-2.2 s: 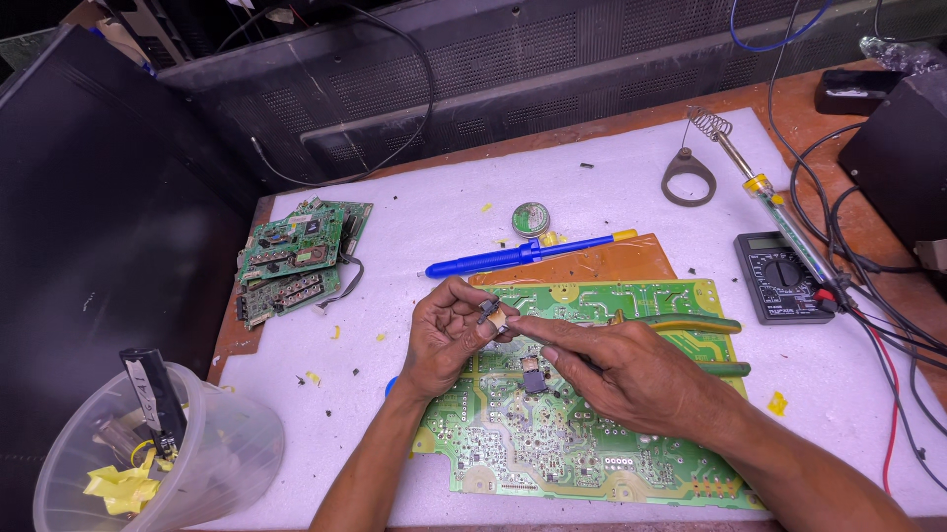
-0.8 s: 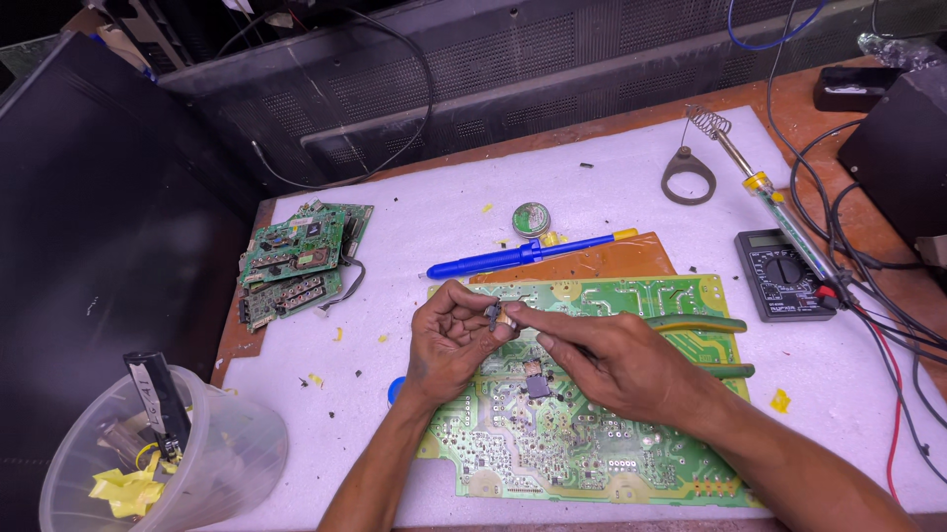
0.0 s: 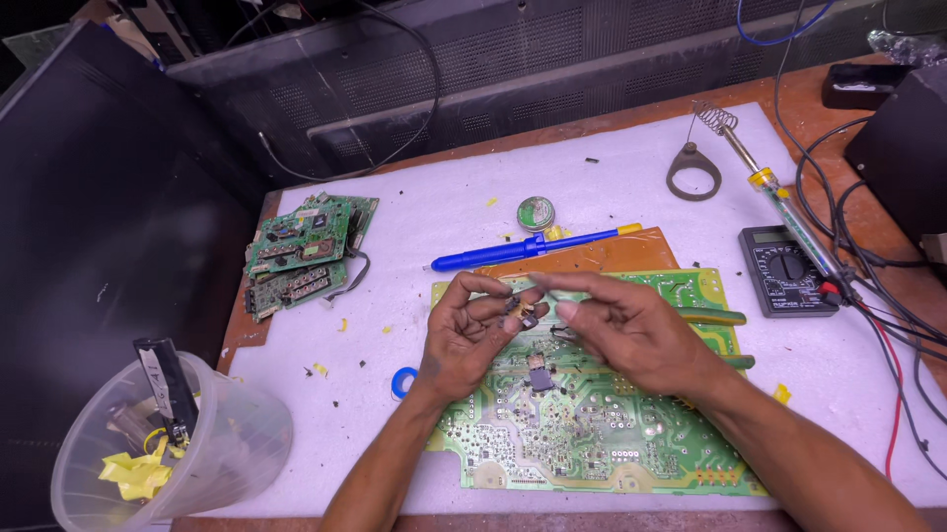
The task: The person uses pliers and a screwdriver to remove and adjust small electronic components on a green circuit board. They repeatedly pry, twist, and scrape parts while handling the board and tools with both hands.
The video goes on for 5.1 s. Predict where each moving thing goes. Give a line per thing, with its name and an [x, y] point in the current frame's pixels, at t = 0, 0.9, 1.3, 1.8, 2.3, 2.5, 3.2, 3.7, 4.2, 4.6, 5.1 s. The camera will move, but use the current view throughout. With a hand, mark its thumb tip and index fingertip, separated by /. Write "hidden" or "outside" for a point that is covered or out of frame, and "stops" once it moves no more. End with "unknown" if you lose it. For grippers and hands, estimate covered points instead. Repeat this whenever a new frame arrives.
yellow and black screwdriver: [595, 306] [584, 297] [575, 303] [601, 273] [591, 300] [587, 300] [587, 297] [581, 306] [589, 320] [589, 317] [587, 311]
small black and copper coil component: [527, 315] [531, 323] [525, 331] [519, 323] [523, 324] [520, 322] [504, 322] [508, 360] stops
small transformer with dark square core: [540, 375] [540, 375] [540, 375] [540, 375] [540, 375] [540, 375] [540, 375] [542, 369] [535, 330] [536, 319] [534, 318]
tiny beige copper coil piece: hidden hidden [536, 327] [554, 312] [562, 353] stops
left hand: [520, 320]/[508, 293] [521, 316]/[536, 299] [554, 359]/[549, 313] [551, 342]/[529, 289] [552, 344]/[528, 287] [551, 344]/[527, 288] [530, 329]/[531, 288] [547, 398]/[543, 352] [546, 348]/[532, 306] [544, 342]/[531, 287] [542, 334]/[519, 293]
right hand: [569, 315]/[533, 283] [558, 313]/[560, 313] [557, 321]/[553, 323] [576, 303]/[572, 273] [573, 326]/[553, 298] [571, 330]/[551, 300] [574, 329]/[552, 296] [581, 338]/[594, 331] [557, 346]/[551, 326] [559, 328]/[552, 330] [564, 334]/[556, 324]

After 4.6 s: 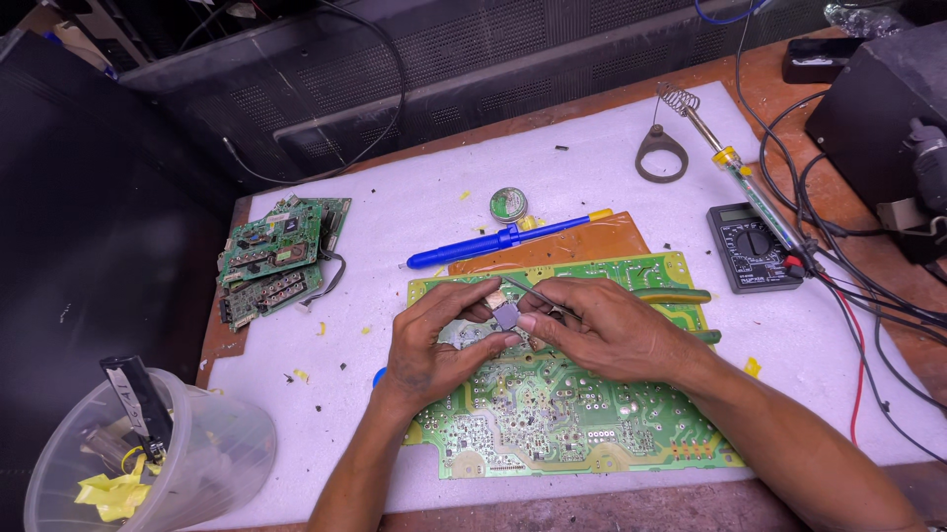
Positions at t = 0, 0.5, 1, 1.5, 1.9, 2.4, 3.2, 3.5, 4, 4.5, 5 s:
yellow and black screwdriver: [556, 306] [553, 300] [554, 303] [563, 308] [564, 297] [565, 299] [552, 282] [572, 314] [510, 275] [449, 237] [481, 265]
green and yellow pliers: [660, 303] [660, 303] [660, 303] [660, 303] [660, 303] [660, 303] [660, 303] [660, 303] [660, 303] [608, 323] [603, 292]
small transformer with dark square core: [503, 312] [502, 311] [498, 308] [498, 310] [498, 316] [514, 328] [511, 320] [502, 327] [496, 333] [496, 334] [497, 343]
left hand: [513, 334]/[496, 280] [510, 327]/[485, 287] [510, 325]/[479, 292] [505, 324]/[478, 294] [505, 337]/[466, 301] [523, 351]/[506, 310] [508, 330]/[500, 310] [498, 336]/[493, 315] [497, 315]/[509, 303] [480, 295]/[480, 286] [492, 319]/[504, 310]
right hand: [527, 319]/[522, 321] [531, 325]/[524, 315] [534, 335]/[525, 322] [534, 327]/[529, 315] [530, 316]/[520, 303] [535, 327]/[517, 297] [557, 291]/[529, 280] [573, 320]/[561, 313] [526, 311]/[510, 300] [627, 363]/[616, 294] [638, 330]/[610, 273]

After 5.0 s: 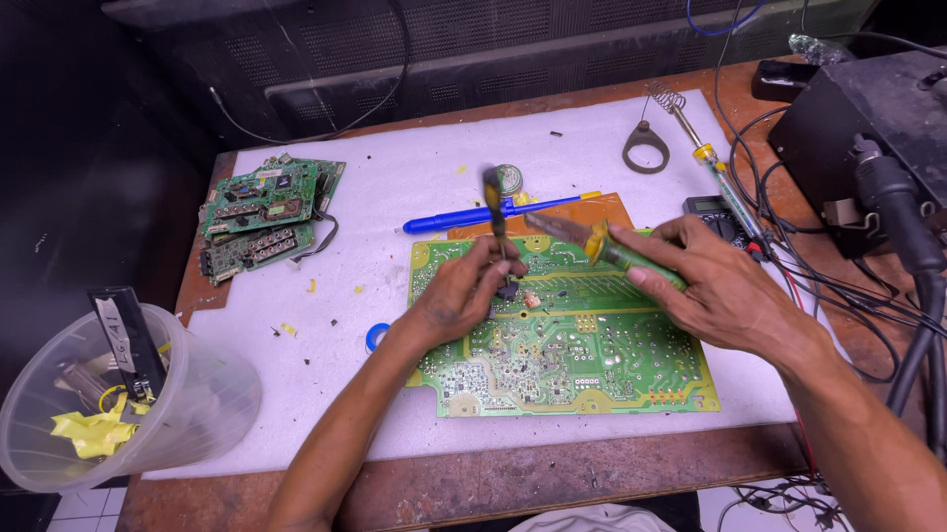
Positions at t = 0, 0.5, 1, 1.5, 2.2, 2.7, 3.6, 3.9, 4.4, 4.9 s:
yellow and black screwdriver: [496, 217] [521, 242] [507, 250] [502, 226] [474, 203] [477, 249] [600, 290] [571, 299] [585, 322] [545, 258]
green and yellow pliers: [607, 247] [706, 152] [580, 230] [635, 158] [583, 263] [573, 277] [583, 271] stops
small transformer with dark square core: [506, 290] hidden hidden hidden [501, 291] [506, 297] [470, 249] [476, 259] [503, 302] [515, 275]
left hand: [503, 268]/[513, 261] [513, 282]/[520, 269] [501, 279]/[498, 245] [501, 265]/[513, 262] [493, 259]/[500, 250] [505, 278]/[501, 271] [481, 268]/[476, 260] [487, 273]/[484, 256] [489, 286]/[505, 323] [500, 258]/[508, 300]
right hand: [638, 278]/[615, 229] [727, 241]/[732, 125] [625, 292]/[590, 214] [660, 209]/[655, 142] [599, 288]/[598, 250] [585, 310]/[581, 266] [605, 305]/[589, 275] [584, 326]/[566, 283] [602, 330]/[567, 323] [530, 283]/[512, 258]

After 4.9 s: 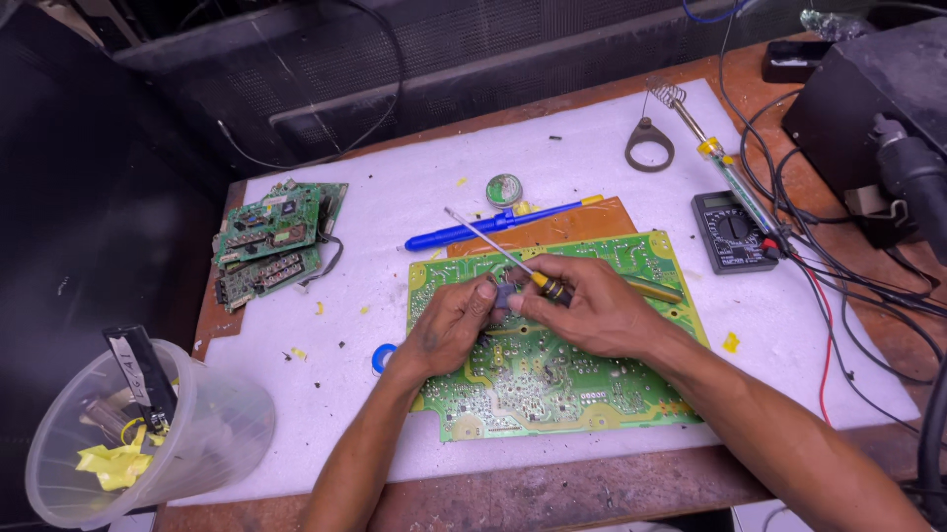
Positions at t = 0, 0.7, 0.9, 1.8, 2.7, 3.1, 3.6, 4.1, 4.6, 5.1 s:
yellow and black screwdriver: [534, 276] [533, 257] [565, 297] [558, 296] [579, 282] [533, 269] [537, 270] [534, 281] [520, 274] [531, 277]
large green circuit board: [559, 338] [559, 338] [559, 338] [559, 338] [545, 324] [560, 324] stops
small transformer with dark square core: [505, 296] [482, 265] [466, 251] [483, 264] [484, 269] [503, 288] stops
left hand: [489, 279]/[502, 320] [465, 264]/[490, 293] [451, 255]/[477, 278] [481, 275]/[480, 288] [476, 281]/[499, 285] [504, 299]/[497, 285] [510, 303]/[508, 289] [507, 300]/[506, 294] [508, 305]/[500, 283] [499, 293]/[507, 296]
right hand: [521, 304]/[501, 278] [534, 263]/[511, 247] [566, 294]/[535, 273] [578, 308]/[544, 293] [562, 295]/[554, 268] [519, 284]/[517, 270] [525, 282]/[527, 288] [521, 280]/[508, 267] [520, 286]/[514, 276] [522, 279]/[520, 287]

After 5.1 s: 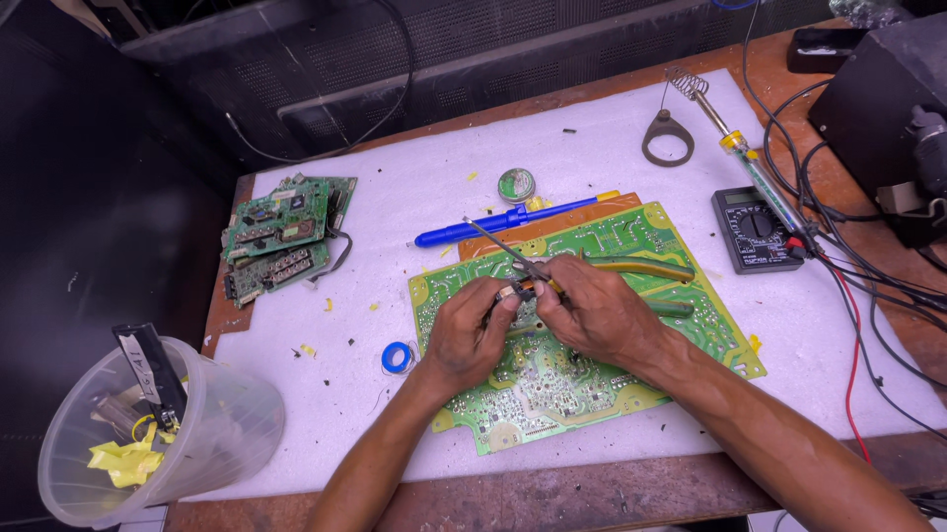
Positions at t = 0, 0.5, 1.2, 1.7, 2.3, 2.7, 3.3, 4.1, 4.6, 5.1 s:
yellow and black screwdriver: [547, 279] [564, 273] [557, 280] [562, 335] [545, 347] [541, 346] [532, 346] [599, 338] [553, 285] [532, 319]
small transformer with dark square core: [518, 293] [512, 284] [476, 258] [473, 262] [466, 267] [469, 271] [476, 285] [505, 311] [493, 273] [482, 282]
left hand: [514, 295]/[521, 298] [488, 284]/[512, 306] [490, 275]/[494, 258] [494, 286]/[479, 256] [453, 280]/[467, 240] [464, 288]/[462, 269] [487, 298]/[469, 274] [498, 325]/[509, 293] [486, 292]/[484, 261] [496, 301]/[465, 279]
right hand: [538, 281]/[536, 289] [543, 272]/[532, 285] [557, 284]/[526, 252] [560, 347]/[533, 300] [546, 358]/[518, 313] [541, 357]/[514, 313] [531, 348]/[505, 293] [567, 295]/[532, 261] [554, 288]/[534, 250] [532, 324]/[516, 301]

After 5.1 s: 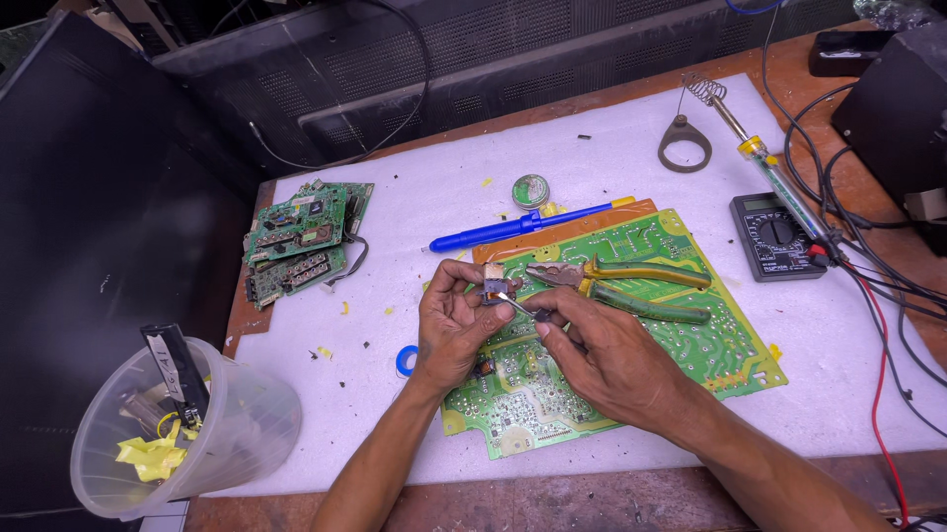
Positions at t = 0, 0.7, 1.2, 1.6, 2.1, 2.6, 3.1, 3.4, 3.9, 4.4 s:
yellow and black screwdriver: [545, 324] [554, 334] hidden hidden hidden hidden [569, 393] [585, 305] [582, 272] [589, 258]
small transformer with dark square core: [496, 287] [491, 296] [461, 336] [451, 352] [484, 347] [493, 333] [501, 298] [505, 296] [537, 270] [550, 267]
left hand: [509, 306]/[479, 283] [510, 317]/[475, 309] [418, 293]/[462, 319] [437, 313]/[451, 331] [427, 266]/[475, 323] [439, 251]/[481, 310] [430, 236]/[489, 275] [457, 224]/[497, 270] [532, 279]/[541, 235] [554, 291]/[554, 229]
right hand: [545, 329]/[529, 306] [530, 323]/[493, 293] [502, 365]/[472, 331] [487, 373]/[458, 338] [525, 363]/[490, 351] [532, 360]/[504, 336] [546, 311]/[528, 271] [525, 325]/[522, 281] [544, 286]/[541, 267] [557, 257]/[553, 258]

